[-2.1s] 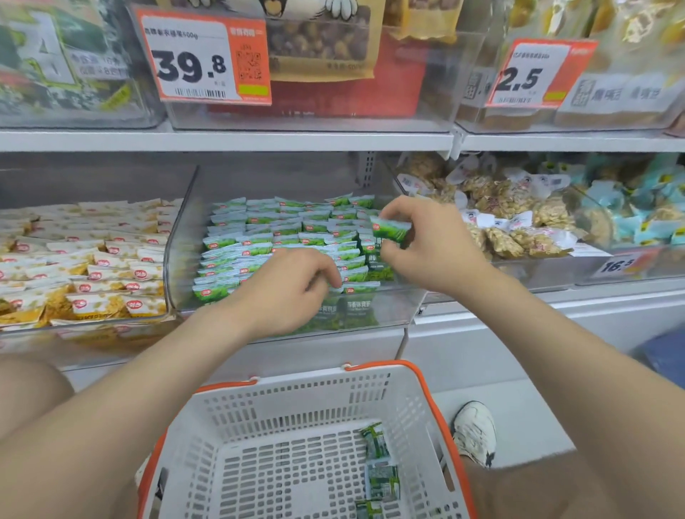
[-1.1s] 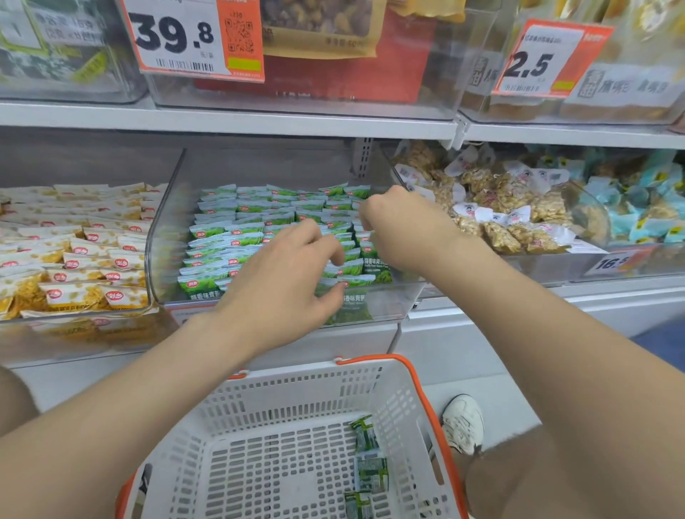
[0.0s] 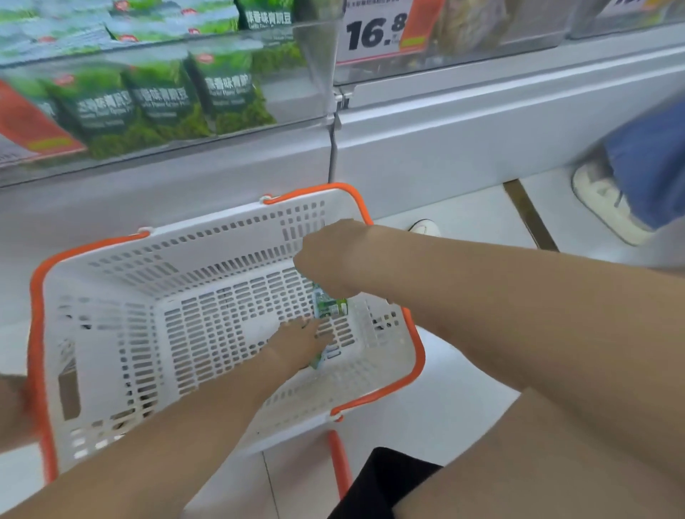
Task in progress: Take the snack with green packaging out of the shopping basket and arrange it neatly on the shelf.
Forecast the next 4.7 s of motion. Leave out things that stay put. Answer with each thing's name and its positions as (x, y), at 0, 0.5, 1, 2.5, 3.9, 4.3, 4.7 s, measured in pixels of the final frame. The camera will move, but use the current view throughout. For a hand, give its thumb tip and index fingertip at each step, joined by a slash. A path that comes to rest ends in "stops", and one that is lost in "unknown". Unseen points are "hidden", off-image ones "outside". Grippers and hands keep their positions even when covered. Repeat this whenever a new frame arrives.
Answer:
green snack packet: (320, 354) (297, 300) (209, 175) hidden (275, 19) stops
green snack packet: (331, 305) (331, 305) (331, 305) (331, 305) (311, 330) (294, 281) (200, 176)
left hand: (297, 350)/(326, 329) (293, 324)/(295, 309) (206, 223)/(234, 205) (167, 75)/(152, 39) (302, 327)/(311, 323) (284, 292)/(274, 277) (203, 146)/(229, 171)
right hand: (335, 261)/(330, 274) (308, 245)/(296, 253) (182, 128)/(211, 143) outside (351, 266)/(348, 274) (325, 263)/(292, 245) (192, 208)/(198, 142)

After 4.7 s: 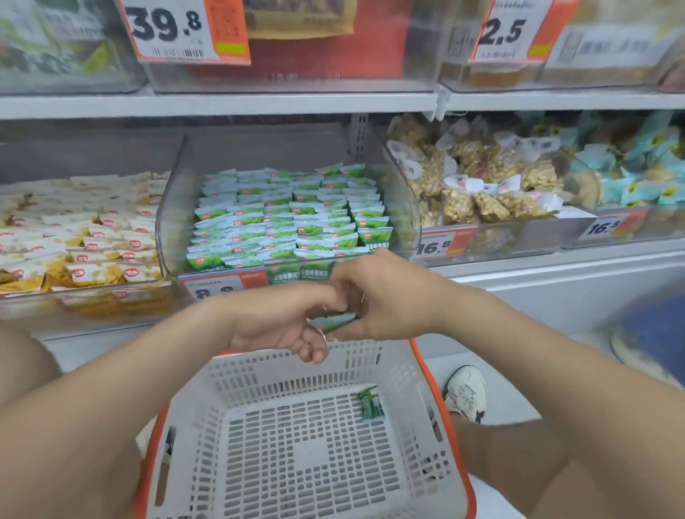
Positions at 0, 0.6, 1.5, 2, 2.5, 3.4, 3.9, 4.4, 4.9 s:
green snack packet: (333, 320) (345, 233) (369, 246) (380, 259) stops
green snack packet: (370, 403) (370, 403) (370, 403) (370, 403) (375, 395) (367, 367) (352, 256) (379, 204) (362, 238)
left hand: (351, 310)/(354, 320) (358, 272)/(321, 236) (328, 267)/(332, 265) (361, 355)/(349, 351) (353, 406)/(365, 405) (371, 380)/(362, 378) (356, 281)/(358, 273) (325, 224)/(333, 223) (329, 233)/(348, 246)
right hand: (334, 339)/(345, 306) (339, 239)/(342, 220) (386, 225)/(376, 223) (381, 319)/(389, 310) (417, 375)/(413, 356) (380, 346)/(378, 340) (357, 252)/(375, 256) (379, 201)/(371, 187) (377, 233)/(368, 230)

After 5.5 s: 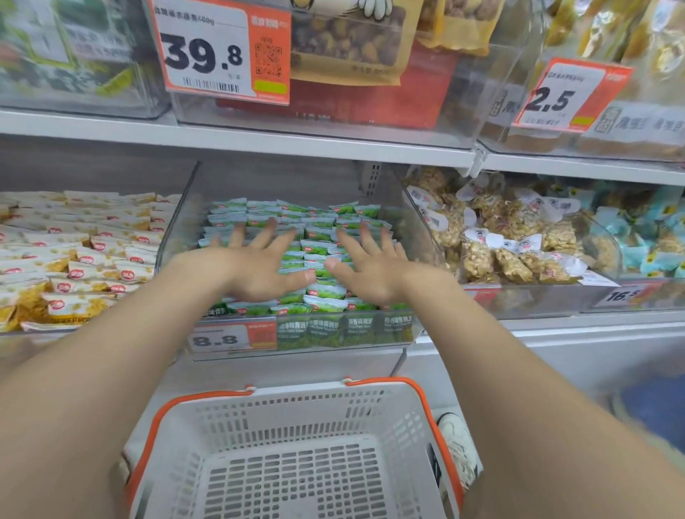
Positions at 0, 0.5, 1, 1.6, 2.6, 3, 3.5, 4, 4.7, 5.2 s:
left hand: (315, 274)/(294, 230) (313, 278)/(288, 236) (288, 302)/(277, 252) (218, 317)/(237, 270) (294, 282)/(283, 279) (292, 295)/(284, 289) (32, 286)/(51, 250) (24, 311)/(24, 253) outside outside/(14, 304)
right hand: (327, 262)/(339, 229) (313, 264)/(330, 235) (294, 288)/(302, 241) (281, 300)/(293, 245) (341, 291)/(340, 290) (333, 300)/(331, 296) (108, 277)/(111, 257) (15, 322)/(51, 265) (44, 269)/(56, 264) (32, 335)/(68, 347)

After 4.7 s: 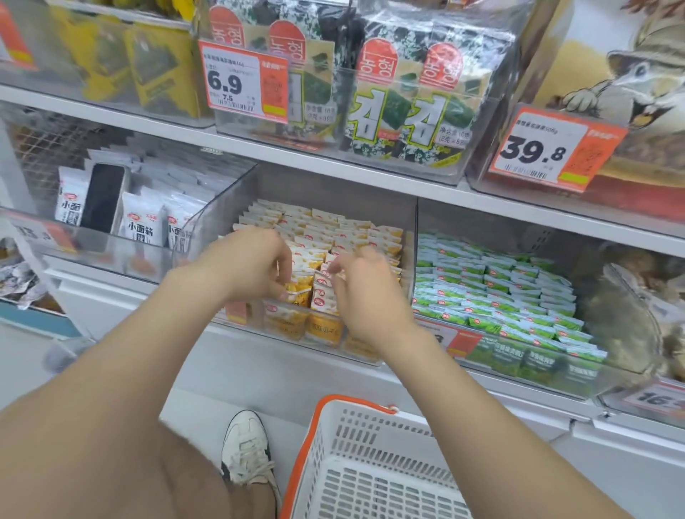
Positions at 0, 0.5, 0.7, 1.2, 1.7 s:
left hand: (286, 296)/(284, 280) (282, 296)/(294, 291) (287, 293)/(296, 289) (284, 323)/(280, 299) (279, 285)/(278, 276)
right hand: (332, 274)/(332, 271) (318, 319)/(338, 336) (317, 320)/(336, 336) (327, 318)/(329, 322) (335, 291)/(338, 292)

